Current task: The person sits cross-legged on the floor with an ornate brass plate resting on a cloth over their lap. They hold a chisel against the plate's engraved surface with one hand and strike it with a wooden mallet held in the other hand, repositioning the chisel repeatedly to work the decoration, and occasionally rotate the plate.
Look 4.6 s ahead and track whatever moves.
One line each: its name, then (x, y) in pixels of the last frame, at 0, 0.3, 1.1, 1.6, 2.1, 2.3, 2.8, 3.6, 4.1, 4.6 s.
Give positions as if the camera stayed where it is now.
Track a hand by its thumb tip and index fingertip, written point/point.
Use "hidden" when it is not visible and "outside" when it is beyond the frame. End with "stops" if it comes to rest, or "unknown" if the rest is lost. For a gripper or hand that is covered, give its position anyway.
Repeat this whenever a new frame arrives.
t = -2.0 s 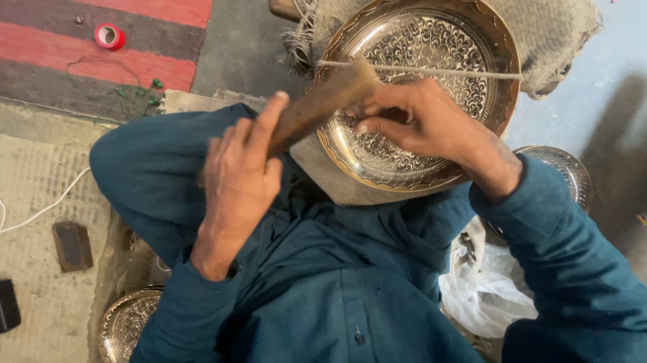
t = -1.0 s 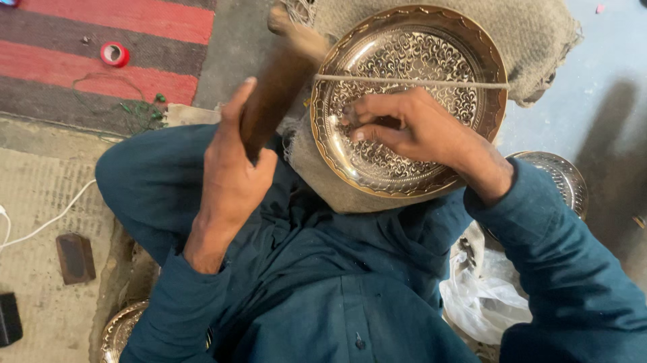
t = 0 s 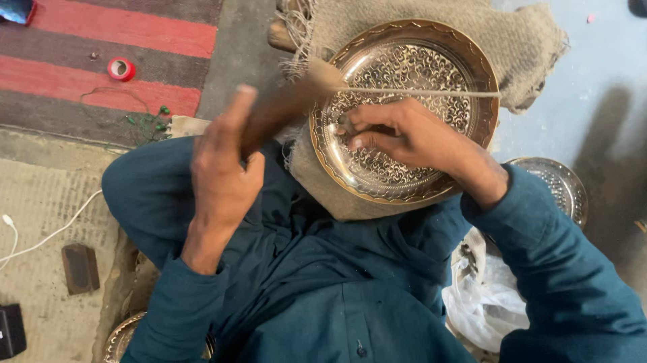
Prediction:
wooden mallet stick: (271, 117) (264, 112) (272, 141) (282, 120) (290, 107) (274, 103) (272, 98) (284, 111) (296, 124) (279, 112)
small metal chisel: (346, 126) (350, 123) (368, 118) (361, 120) (360, 121) (359, 121) (359, 120) (356, 120) (354, 123) (352, 122)
left hand: (257, 151)/(247, 93) (255, 158)/(243, 104) (274, 188)/(261, 145) (282, 163)/(262, 105) (283, 150)/(266, 90) (275, 142)/(252, 81) (270, 144)/(279, 88) (276, 142)/(267, 83) (266, 150)/(279, 99) (274, 148)/(261, 87)
right hand: (354, 148)/(345, 135) (355, 143)/(349, 132) (370, 135)/(370, 125) (363, 141)/(359, 128) (365, 140)/(359, 126) (365, 138)/(357, 125) (366, 140)/(358, 127) (362, 139)/(358, 125) (364, 141)/(356, 133) (359, 140)/(348, 130)

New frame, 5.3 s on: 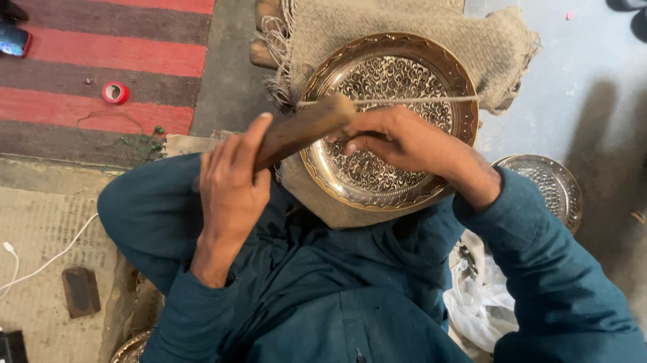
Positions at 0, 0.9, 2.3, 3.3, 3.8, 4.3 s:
wooden mallet stick: (281, 139) (247, 141) (272, 135) (263, 131) (263, 143) (260, 126)
small metal chisel: (341, 134) (352, 120) (363, 136) stops
left hand: (261, 167)/(264, 115) (237, 183)/(225, 136) (276, 182)/(258, 121) (269, 161)/(256, 113) (267, 185)/(251, 135) (267, 173)/(249, 116)
right hand: (348, 152)/(336, 140) (367, 139)/(346, 126) (364, 155)/(360, 144) (362, 154)/(357, 141) (360, 151)/(368, 142) (360, 156)/(361, 140)

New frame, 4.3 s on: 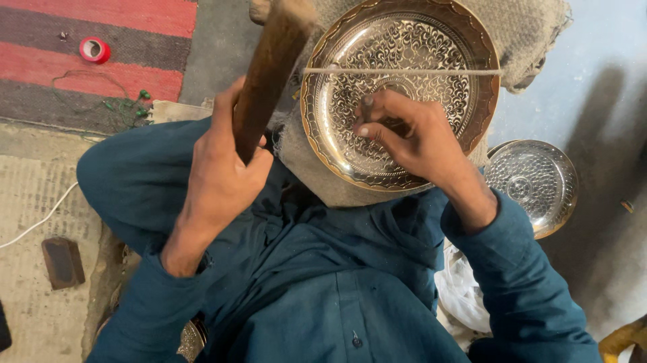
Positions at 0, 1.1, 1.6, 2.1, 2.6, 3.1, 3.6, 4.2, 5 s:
wooden mallet stick: (262, 89) (281, 107) (284, 96) (280, 114) (235, 279) (251, 279) (251, 279) (253, 270) (230, 174)
small metal chisel: (365, 110) (362, 109) (362, 110) (359, 114) (538, 74) (510, 76) (518, 92) (436, 135) (357, 112)
left hand: (263, 147)/(245, 82) (254, 134)/(273, 77) (254, 129)/(264, 63) (246, 138)/(267, 80) (232, 296)/(236, 262) (336, 168)/(316, 167) (305, 79)/(294, 75) (258, 285)/(253, 249) (256, 213)/(237, 178)
right hand: (362, 133)/(364, 115) (361, 132)/(365, 121) (361, 130)/(358, 117) (360, 131)/(356, 120) (540, 63)/(541, 68) (495, 77)/(496, 60) (504, 85)/(499, 84) (437, 139)/(438, 124) (355, 132)/(348, 110)

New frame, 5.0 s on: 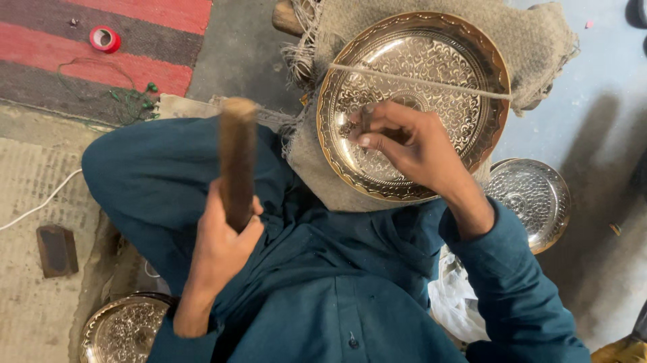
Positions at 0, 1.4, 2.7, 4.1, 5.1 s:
wooden mallet stick: (238, 173) (288, 96) (286, 115) (300, 111) (303, 110)
left hand: (258, 214)/(241, 177) (261, 142)/(279, 77) (261, 138)/(280, 74) (273, 129)/(297, 62) (267, 120)/(302, 65)
right hand: (362, 141)/(357, 119) (364, 138)/(357, 118) (361, 140)/(353, 123) (370, 135)/(373, 120) (370, 135)/(377, 128)

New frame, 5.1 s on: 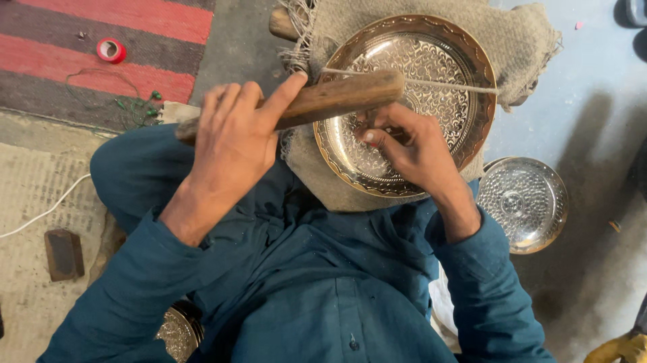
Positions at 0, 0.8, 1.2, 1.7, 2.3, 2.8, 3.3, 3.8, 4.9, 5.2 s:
wooden mallet stick: (298, 107) (303, 76) (300, 103) (305, 98) (293, 81) (284, 107) (284, 112) (270, 78) (286, 85) (285, 108)
left hand: (266, 123)/(299, 68) (282, 118)/(282, 54) (273, 115)/(300, 66) (280, 123)/(296, 65) (276, 130)/(272, 58) (255, 139)/(271, 75) (274, 165)/(267, 105) (269, 141)/(260, 67) (254, 132)/(280, 80) (253, 132)/(272, 76)
right hand: (366, 136)/(373, 128) (365, 137)/(370, 128) (364, 138)/(370, 130) (364, 137)/(368, 126) (365, 135)/(369, 127) (365, 137)/(358, 117) (359, 137)/(359, 119) (358, 141)/(360, 126) (357, 139)/(354, 123) (355, 138)/(354, 124)

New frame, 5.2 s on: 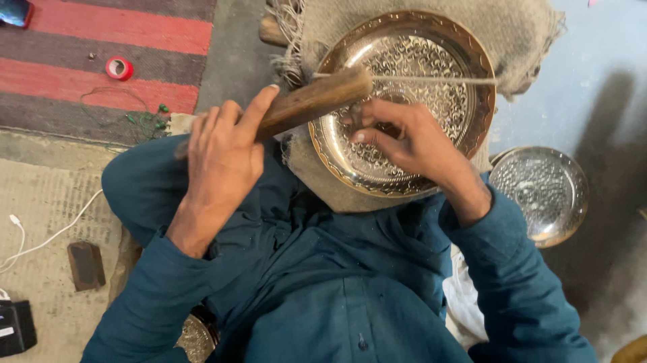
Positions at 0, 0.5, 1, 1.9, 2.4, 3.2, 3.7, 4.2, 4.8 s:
wooden mallet stick: (284, 113) (285, 116) (282, 92) (286, 119) (264, 99) (301, 105) (303, 105) (293, 88) (296, 99)
left hand: (255, 138)/(268, 82) (259, 146)/(262, 88) (259, 145)/(271, 84) (255, 148)/(262, 86) (253, 150)/(244, 95) (267, 148)/(284, 86) (272, 142)/(282, 78) (271, 143)/(282, 79) (267, 145)/(282, 84)

